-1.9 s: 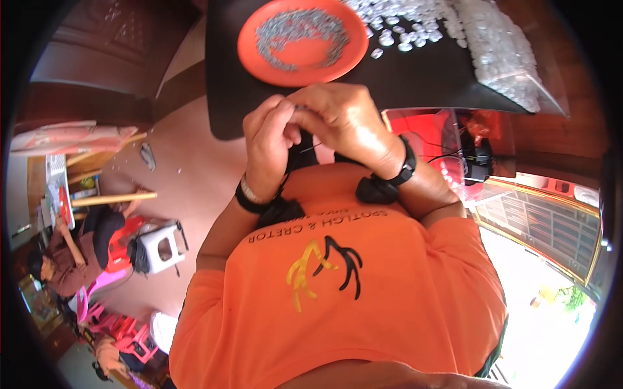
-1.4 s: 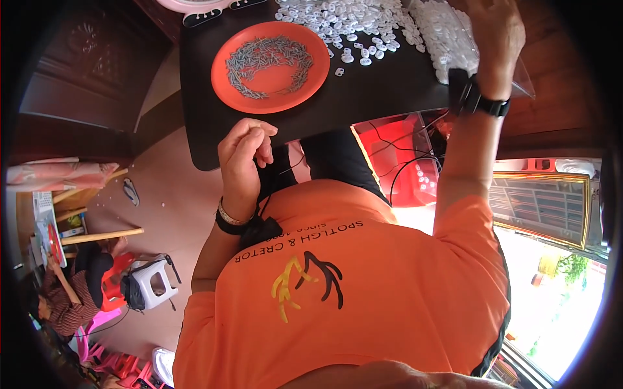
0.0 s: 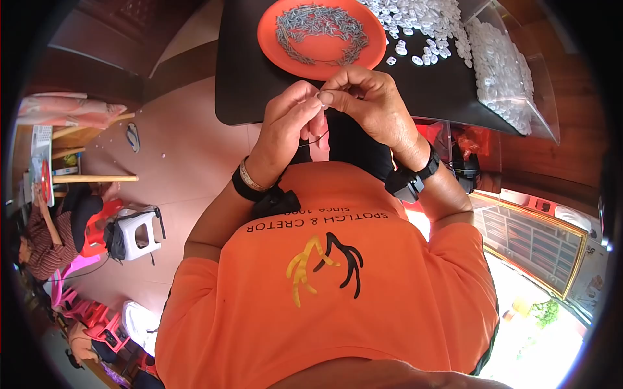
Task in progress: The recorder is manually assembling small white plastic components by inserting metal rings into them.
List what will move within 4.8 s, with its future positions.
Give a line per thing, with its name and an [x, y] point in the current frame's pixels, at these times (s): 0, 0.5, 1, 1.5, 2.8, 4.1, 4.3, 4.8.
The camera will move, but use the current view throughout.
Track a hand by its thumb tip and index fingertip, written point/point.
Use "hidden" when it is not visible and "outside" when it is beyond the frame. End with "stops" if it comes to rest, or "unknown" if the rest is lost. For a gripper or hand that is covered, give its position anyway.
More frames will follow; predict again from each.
white plastic pulley half: [321, 99] [298, 92] [295, 92] [306, 80] [306, 83] [319, 86] [314, 85] [308, 86]
small metal pin: hidden hidden hidden [309, 70] [311, 77] [325, 80] [320, 79] [313, 80]
white plastic pulley half: hidden hidden hidden hidden hidden [346, 59] [329, 69] [320, 73]
left hand: [315, 96]/[322, 109] [294, 93]/[302, 101] [293, 93]/[298, 101] [301, 82]/[305, 94] [304, 83]/[306, 97] [316, 84]/[317, 98] [308, 85]/[312, 98] [304, 87]/[308, 99]
right hand: [325, 97]/[326, 99] [310, 53]/[311, 45] [321, 37]/[329, 33] [317, 57]/[315, 69] [385, 39]/[384, 36] [356, 57]/[340, 45] [340, 68]/[325, 57] [331, 75]/[319, 64]

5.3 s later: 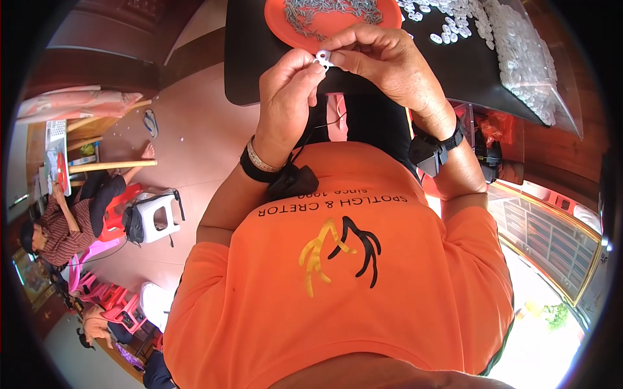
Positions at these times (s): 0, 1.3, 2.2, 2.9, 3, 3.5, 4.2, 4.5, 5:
white plastic pulley half: [322, 64] [325, 71] [333, 77] [534, 19] hidden hidden hidden hidden hidden
white plastic pulley half: [324, 56] [326, 68] [335, 75] [535, 17] hidden hidden hidden hidden hidden
white plastic pulley half: [410, 37] [410, 37] [410, 37] [410, 37] [410, 37] [408, 36] [337, 69] [310, 62] [311, 59]
left hand: [317, 64]/[320, 79] [307, 62]/[322, 77] [320, 69]/[330, 83] [319, 66]/[334, 80] [324, 67]/[337, 81] [326, 68]/[336, 84] [341, 74]/[342, 86] [311, 64]/[316, 76] [313, 61]/[318, 74]
right hand: [336, 58]/[325, 50] [318, 81]/[323, 70] [331, 88]/[341, 77] [487, 8]/[494, 3] unknown

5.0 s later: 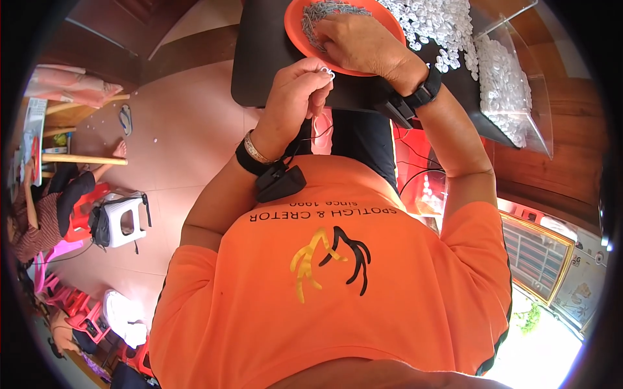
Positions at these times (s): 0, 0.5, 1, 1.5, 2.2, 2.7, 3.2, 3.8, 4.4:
white plastic pulley half: [328, 72] [335, 75] [341, 79] [345, 88] [336, 78] [339, 79] [344, 81] stops
small metal pin: hidden [342, 56] [338, 72] [336, 72] [334, 73] [336, 74] [342, 76] [341, 78] [339, 81]
white plastic pulley half: [430, 68] [430, 68] [430, 68] [430, 68] [426, 66] [408, 62] [356, 68] [350, 70] [347, 75]
left hand: [323, 75]/[326, 87] [331, 76]/[334, 90] [336, 79]/[336, 93] [337, 86]/[336, 101] [328, 78]/[329, 93] [331, 79]/[332, 95] [336, 81]/[337, 96] [334, 84]/[335, 98] [335, 86]/[335, 100]
right hand: [327, 42]/[324, 34] [354, 51]/[349, 54] [342, 68]/[337, 77] [338, 78]/[339, 85] [427, 67]/[429, 61] [412, 64]/[408, 56] [367, 64]/[356, 59] [358, 70]/[351, 63] [355, 73]/[348, 68]

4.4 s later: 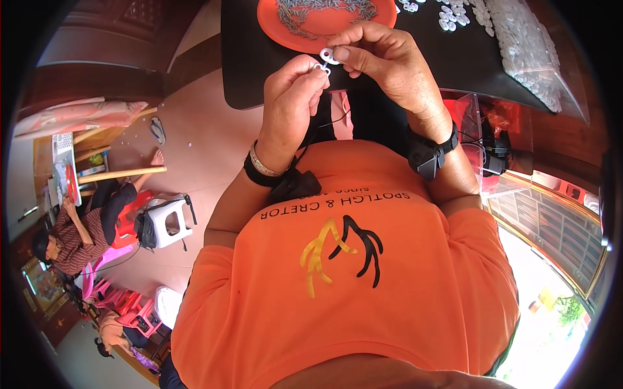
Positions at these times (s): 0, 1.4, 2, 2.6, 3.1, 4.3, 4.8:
white plastic pulley half: [322, 69] [322, 69] [323, 70] [342, 62] hidden hidden hidden
white plastic pulley half: [329, 55] [322, 62] [323, 67] [346, 58] hidden hidden hidden
white plastic pulley half: hidden hidden hidden hidden hidden [338, 62] [324, 76]
left hand: [320, 70]/[326, 85] [311, 59]/[328, 67] [307, 64]/[324, 77] [310, 66]/[330, 79] [299, 61]/[319, 73] [329, 68]/[339, 79] [323, 77]/[327, 86]
right hand: [337, 52]/[330, 47] [323, 78]/[322, 54] [315, 80]/[319, 64] [344, 65]/[349, 48] unknown

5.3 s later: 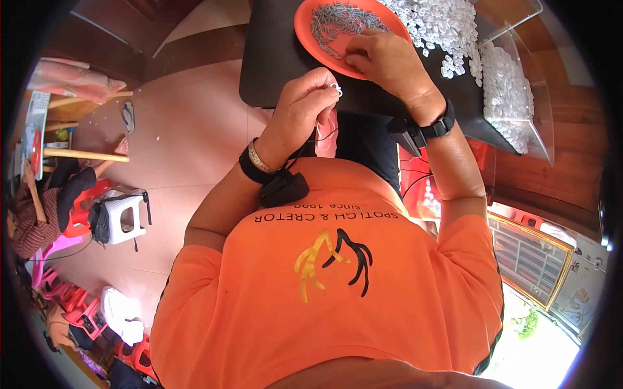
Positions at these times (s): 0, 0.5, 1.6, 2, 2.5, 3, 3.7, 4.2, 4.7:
white plastic pulley half: [337, 90] [337, 88] [347, 85] [344, 89] [330, 80] [331, 81] [355, 79] [338, 81] [336, 85]
small metal pin: hidden hidden [347, 78] [341, 76] [334, 74] [336, 76] [340, 75] [344, 74] [340, 80]
white plastic pulley half: hidden hidden hidden hidden hidden [424, 40] [362, 76] [354, 75] [349, 74]
left hand: [333, 89]/[334, 101] [335, 88]/[336, 98] [347, 85]/[341, 99] [343, 89]/[339, 104] [326, 79]/[326, 92] [327, 79]/[325, 94] [351, 76]/[353, 89] [331, 78]/[337, 92] [334, 83]/[333, 98]
right hand: [352, 56]/[355, 50] [356, 49]/[357, 45] [353, 75]/[349, 84] [347, 82]/[349, 89] [446, 48]/[445, 47] [425, 43]/[423, 34] [372, 79]/[362, 68] [362, 82]/[352, 67] [362, 81]/[350, 68]

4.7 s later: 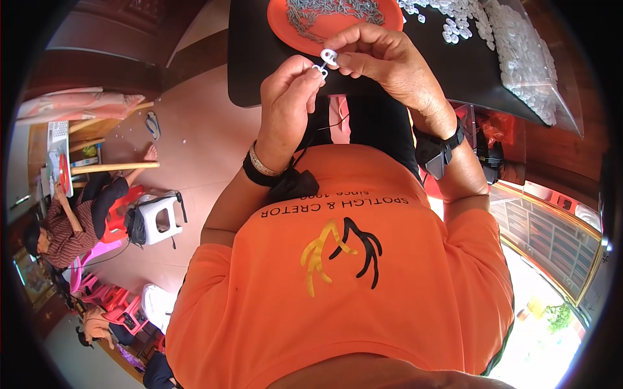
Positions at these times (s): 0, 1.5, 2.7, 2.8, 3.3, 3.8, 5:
white plastic pulley half: [329, 57] [322, 70] hidden hidden hidden hidden hidden
white plastic pulley half: hidden hidden hidden hidden [418, 13] [359, 45] [312, 61]
left hand: [316, 69]/[320, 84] [306, 64]/[320, 76] [298, 63]/[316, 75] [298, 64]/[316, 75] [305, 67]/[320, 78] [328, 70]/[341, 77] [306, 60]/[315, 75]
right hand: [344, 62]/[328, 51] [317, 84]/[320, 68] unknown

